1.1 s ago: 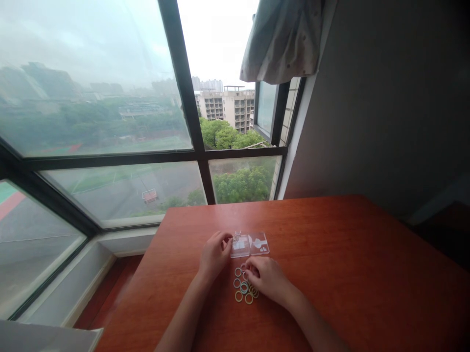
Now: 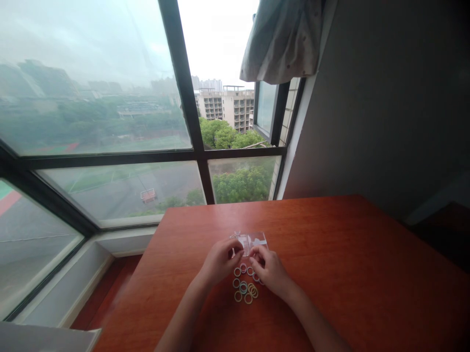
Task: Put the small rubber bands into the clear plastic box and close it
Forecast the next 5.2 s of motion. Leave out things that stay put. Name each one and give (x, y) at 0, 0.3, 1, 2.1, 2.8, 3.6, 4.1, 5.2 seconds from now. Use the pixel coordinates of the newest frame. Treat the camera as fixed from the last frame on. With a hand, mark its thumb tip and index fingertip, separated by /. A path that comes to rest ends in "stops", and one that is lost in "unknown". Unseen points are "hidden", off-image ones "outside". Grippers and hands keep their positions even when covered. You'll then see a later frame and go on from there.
pink rubber band: (246, 256) (230, 240) hidden hidden hidden hidden hidden hidden
pink rubber band: (262, 282) (262, 282) (262, 282) (256, 274) (258, 274) (258, 273) (252, 259) (235, 238)
left hand: (240, 253)/(241, 257) (229, 239)/(231, 241) (224, 240)/(225, 241) (226, 242)/(228, 243) (227, 242)/(230, 241) (226, 241)/(228, 240) (240, 248)/(241, 250) (235, 238)/(238, 235)
right hand: (252, 259)/(250, 260) (254, 262)/(252, 262) (258, 260)/(256, 258) (259, 274)/(256, 272) (261, 278)/(257, 273) (261, 279)/(257, 276) (257, 265)/(255, 267) (257, 259)/(252, 258)

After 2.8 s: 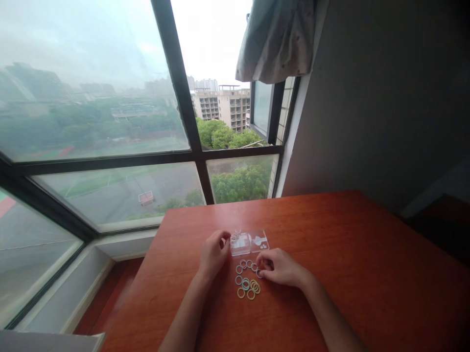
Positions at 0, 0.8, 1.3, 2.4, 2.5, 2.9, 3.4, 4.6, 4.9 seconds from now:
pink rubber band: (259, 271) (260, 270) (253, 256) (235, 236) (235, 235) hidden hidden hidden hidden
left hand: (228, 240)/(231, 240) (227, 239)/(229, 239) (241, 246)/(242, 248) (236, 237)/(239, 234) (233, 237)/(236, 233) (242, 244)/(244, 244) (243, 245)/(247, 240) (229, 242)/(235, 239) (230, 242)/(235, 240)
right hand: (263, 274)/(259, 270) (262, 276)/(259, 272) (258, 262)/(256, 264) (258, 256)/(254, 255) (258, 256)/(254, 255) (257, 257)/(254, 257) (257, 258)/(253, 258) (256, 271)/(253, 271) (259, 266)/(257, 267)

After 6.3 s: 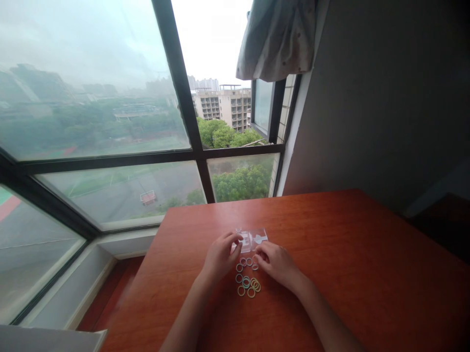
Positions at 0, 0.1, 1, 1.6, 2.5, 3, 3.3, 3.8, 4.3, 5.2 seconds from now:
pale pink rubber band: (253, 254) (250, 250) (239, 239) hidden hidden hidden hidden hidden hidden hidden
pink rubber band: (243, 262) (243, 262) (243, 262) (243, 262) (243, 262) (243, 262) (243, 262) (243, 262) (243, 260) (251, 248)
left hand: (240, 244)/(244, 243) (246, 249)/(249, 248) (237, 239)/(240, 240) (233, 235)/(235, 235) (241, 242)/(244, 242) (243, 242)/(246, 244) (237, 234)/(238, 234) (234, 234)/(236, 233) (230, 235)/(233, 233) (249, 251)/(253, 252)
right hand: (258, 256)/(258, 258) (257, 254)/(258, 257) (257, 256)/(255, 259) (251, 258)/(252, 261) (253, 251)/(253, 254) (254, 249)/(254, 251) (253, 254)/(252, 257) (250, 256)/(250, 259) (246, 262)/(245, 261) (255, 247)/(254, 250)

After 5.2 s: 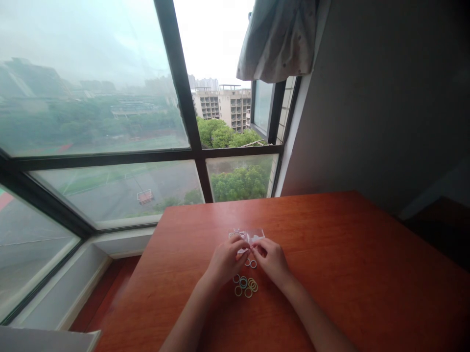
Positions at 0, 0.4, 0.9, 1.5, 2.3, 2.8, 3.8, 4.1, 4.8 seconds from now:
pink rubber band: (248, 248) (239, 238) (236, 236) hidden hidden hidden hidden hidden hidden
yellow rubber band: (254, 287) (254, 287) (254, 287) (254, 287) (254, 287) (254, 287) (254, 259) (249, 250) (230, 244)
left hand: (246, 251)/(251, 252) (238, 241)/(241, 242) (235, 236)/(236, 236) (227, 234)/(228, 234) (228, 237)/(230, 238) (230, 239)/(232, 238) (231, 240)/(234, 240) (246, 251)/(248, 253) (229, 246)/(231, 248)
right hand: (253, 247)/(251, 250) (253, 250)/(249, 245) (250, 254)/(247, 250) (253, 250)/(250, 252) (255, 261)/(254, 264) (256, 263)/(256, 266) (255, 261)/(256, 263) (253, 251)/(256, 255) (252, 269)/(252, 269)

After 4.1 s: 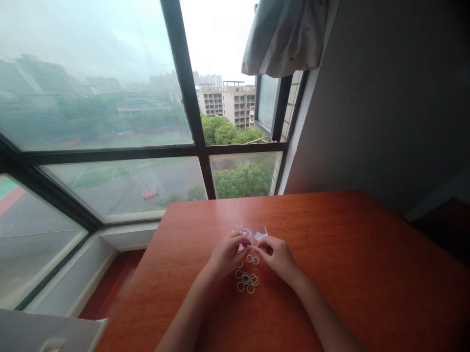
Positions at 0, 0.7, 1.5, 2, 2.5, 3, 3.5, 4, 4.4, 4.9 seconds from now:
yellow rubber band: (251, 247) (233, 241) hidden hidden hidden hidden hidden hidden hidden hidden
yellow rubber band: (255, 281) (255, 281) (254, 282) (254, 282) (254, 253) (250, 251) (234, 239) hidden hidden hidden
left hand: (248, 248)/(250, 250) (231, 242)/(233, 244) (230, 238)/(233, 241) (231, 239)/(233, 241) (245, 246)/(245, 248) (248, 253)/(250, 255) (232, 241)/(234, 244) (230, 238)/(232, 238) stops
right hand: (256, 248)/(258, 252) (255, 266)/(254, 266) (258, 282)/(257, 280) (259, 283)/(259, 282) (255, 253)/(255, 255) (254, 251)/(255, 254) (255, 258)/(254, 261) (256, 280)/(256, 276) stops

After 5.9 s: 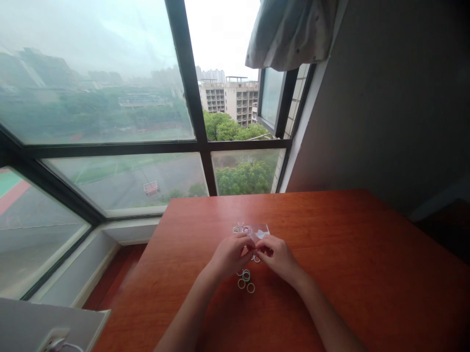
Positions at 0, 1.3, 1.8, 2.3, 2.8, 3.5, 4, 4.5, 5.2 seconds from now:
yellow rubber band: (254, 250) (235, 238) hidden hidden hidden hidden hidden hidden hidden
yellow rubber band: (251, 287) (251, 288) (253, 287) (254, 255) (253, 246) (236, 236) (237, 239) hidden hidden
yellow rubber band: (241, 284) (241, 284) (241, 284) (241, 284) (241, 284) (241, 284) (241, 283) (242, 287) (252, 245)
left hand: (253, 252)/(254, 254) (230, 236)/(233, 237) (230, 236)/(233, 237) (238, 239)/(240, 241) (252, 249)/(252, 252) (233, 237)/(236, 238) (232, 235)/(234, 237) (233, 236)/(236, 238) (252, 247)/(254, 248)
right hand: (254, 251)/(256, 253) (251, 292)/(253, 283) (258, 284)/(253, 285) (257, 255)/(256, 257) (257, 246)/(258, 249) (250, 257)/(251, 260) (242, 284)/(241, 281) (244, 287)/(243, 287) (255, 248)/(253, 250)

